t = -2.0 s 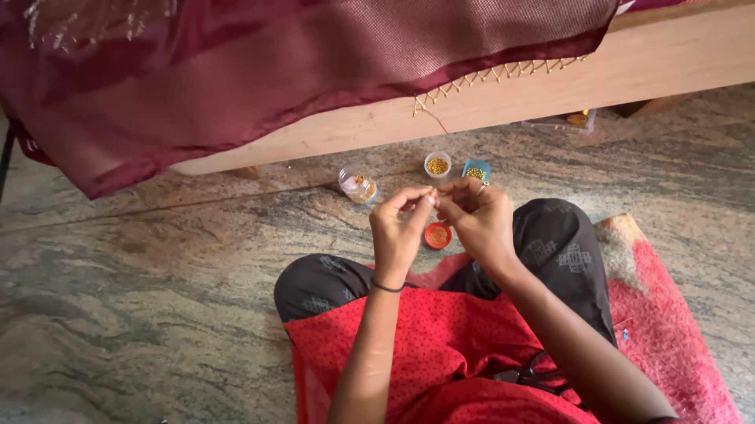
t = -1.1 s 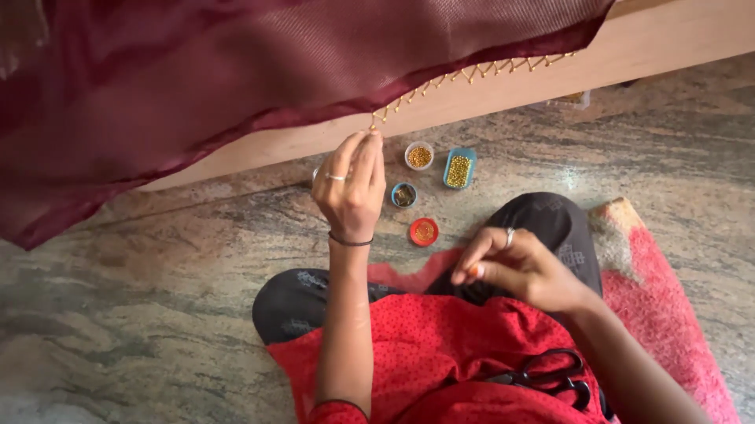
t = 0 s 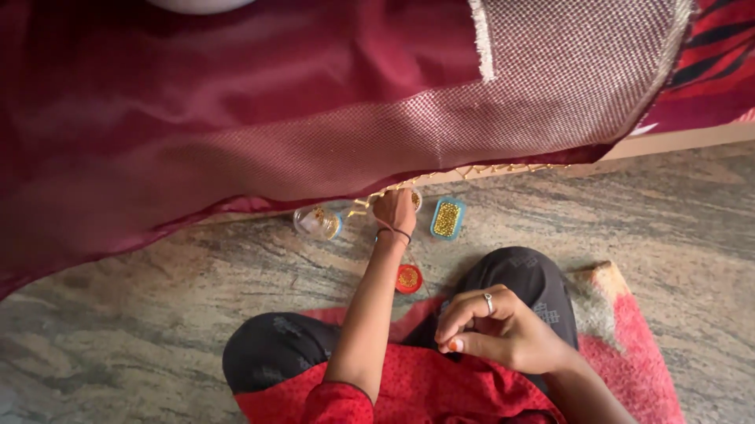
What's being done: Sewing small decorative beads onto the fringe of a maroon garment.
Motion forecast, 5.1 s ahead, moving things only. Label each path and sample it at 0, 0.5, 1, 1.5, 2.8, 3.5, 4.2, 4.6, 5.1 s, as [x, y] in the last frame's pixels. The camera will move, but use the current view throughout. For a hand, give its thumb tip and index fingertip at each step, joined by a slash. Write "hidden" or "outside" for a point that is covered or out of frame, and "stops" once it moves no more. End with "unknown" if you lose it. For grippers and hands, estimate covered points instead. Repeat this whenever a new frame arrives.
sewing needle with maroon thread: [440, 347] [422, 260] [355, 285] [355, 287] [428, 230] [470, 281] [375, 183] [368, 196] [363, 203]
left hand: [410, 198]/[406, 196] [385, 221]/[392, 221] [329, 270]/[350, 261] [331, 274]/[353, 267] [371, 254]/[369, 244] [342, 186]/[334, 173] [349, 193]/[336, 189] [346, 195]/[333, 193] [344, 200]/[330, 193]
right hand: [449, 347]/[450, 344] [430, 265]/[429, 258] [376, 302]/[372, 295] [376, 301]/[374, 295] [463, 212]/[457, 210] [513, 262]/[508, 242] [388, 199]/[389, 187] [373, 209]/[373, 203] [370, 214]/[369, 205]

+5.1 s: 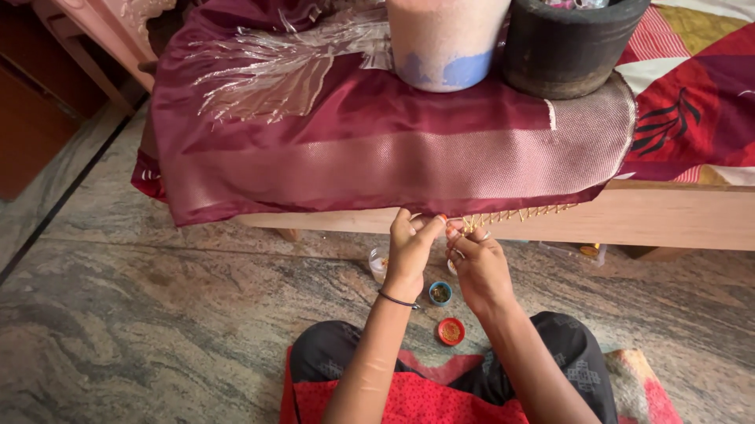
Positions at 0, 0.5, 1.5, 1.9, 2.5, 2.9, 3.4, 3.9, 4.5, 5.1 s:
sewing needle with maroon thread: [451, 225] [450, 223] [450, 224] [451, 223] [450, 221] [450, 223] [451, 222] [450, 221] [450, 212] [451, 204]
left hand: [441, 218]/[431, 214] [440, 214]/[442, 221] [443, 216]/[447, 219] [443, 216]/[445, 219] [443, 217]/[446, 223] [442, 215]/[446, 220] [443, 215]/[447, 217] [443, 215]/[446, 220] [445, 214]/[444, 221] [442, 215]/[439, 223]

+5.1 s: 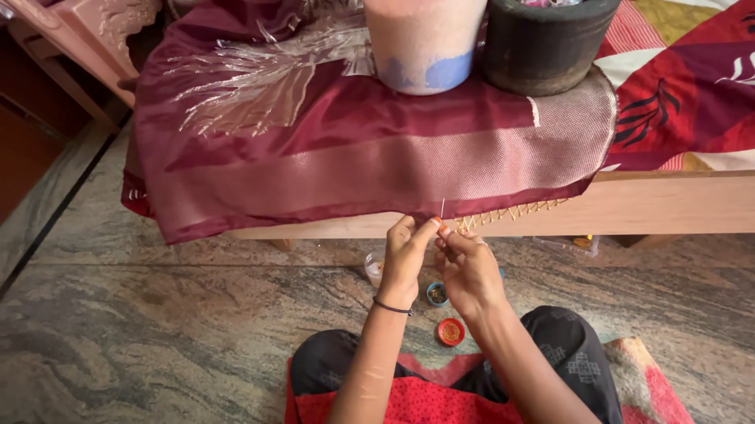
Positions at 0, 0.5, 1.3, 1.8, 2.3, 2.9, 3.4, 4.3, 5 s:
sewing needle with maroon thread: [442, 210] [475, 242] [606, 170] [606, 187] [606, 188] [584, 182] [566, 187] [460, 204] [458, 259]
left hand: [434, 221]/[432, 229] [435, 221]/[437, 224] [430, 219]/[430, 221] [444, 220]/[445, 219] [452, 224]/[447, 218] [450, 232]/[446, 231] [444, 245]/[437, 228] [442, 291]/[447, 285] [428, 315]/[436, 313]
right hand: [449, 232]/[453, 230] [475, 249]/[486, 243] [624, 171]/[623, 170] [633, 181]/[632, 182] [633, 177]/[628, 179] [604, 172]/[601, 173] [587, 176]/[584, 178] [460, 201]/[460, 202] [462, 262]/[462, 261]

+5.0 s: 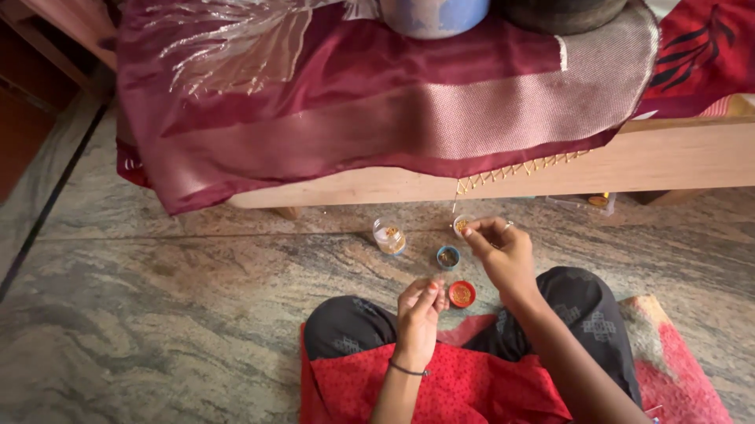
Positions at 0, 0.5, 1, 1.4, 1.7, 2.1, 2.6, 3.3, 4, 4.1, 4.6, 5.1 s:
sewing needle with maroon thread: [464, 228] [457, 236] [414, 266] [414, 261] [432, 244] [442, 241] [447, 214] [437, 199] stops
left hand: [433, 287]/[441, 285] [396, 291]/[399, 287] [404, 301]/[405, 298] [416, 263]/[418, 260] [421, 238]/[423, 237] [426, 185]/[426, 184] [432, 187]/[421, 200] [428, 189]/[437, 196] [426, 188]/[426, 201] [426, 187]/[428, 199] [425, 187]/[423, 199] [428, 187]/[429, 194]
right hand: [468, 232]/[467, 231] [463, 239]/[462, 238] [419, 273]/[410, 263] [425, 269]/[424, 261] [438, 254]/[440, 248] [453, 249]/[454, 239] [460, 221]/[457, 216] [450, 207]/[448, 200] [447, 202]/[444, 195] [446, 201]/[444, 194] [447, 200]/[445, 193] [442, 200]/[438, 194]

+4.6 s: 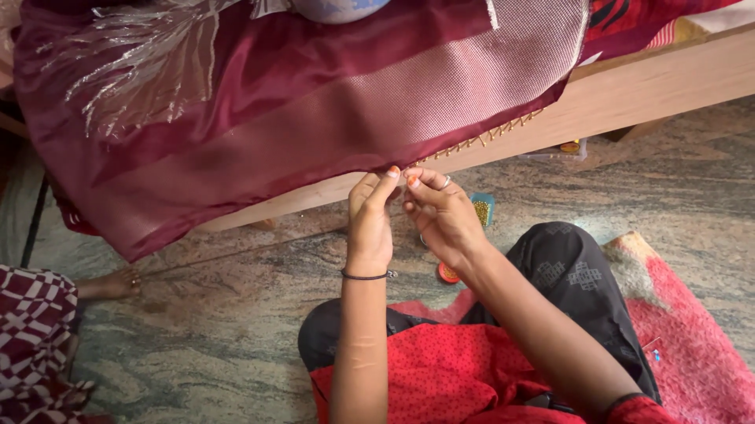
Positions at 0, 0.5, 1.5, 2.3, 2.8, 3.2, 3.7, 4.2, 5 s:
sewing needle with maroon thread: [403, 174] [404, 176] [405, 175] [406, 175] [405, 174] [403, 165] [410, 166] [408, 164] [457, 115]
left hand: [392, 172]/[393, 185] [394, 172]/[397, 178] [396, 171]/[400, 171] [395, 172]/[400, 173] [396, 171]/[401, 174] [397, 173]/[402, 176] [404, 172]/[407, 167] [401, 172]/[400, 185] [403, 180]/[413, 171]
right hand: [416, 180]/[413, 174] [411, 182]/[407, 177] [414, 180]/[412, 173] [415, 180]/[412, 175] [412, 182]/[410, 175] [412, 180]/[410, 177] [421, 184]/[433, 180] [421, 184]/[440, 179] [462, 118]/[465, 130]

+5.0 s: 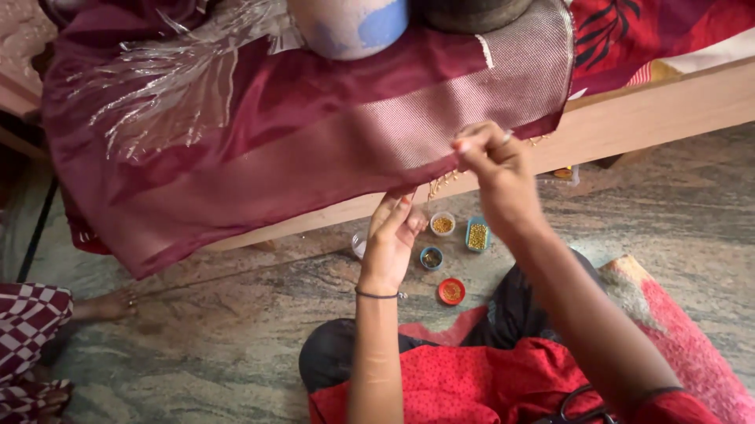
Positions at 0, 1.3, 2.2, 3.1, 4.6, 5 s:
sewing needle with maroon thread: [455, 143] [418, 197] stops
left hand: [404, 201]/[413, 193] [420, 206]/[412, 175] [419, 200]/[399, 153] [415, 195]/[384, 150] stops
right hand: [459, 145]/[463, 156] [452, 202]/[436, 193] [449, 196]/[433, 190] [438, 197]/[425, 187] stops

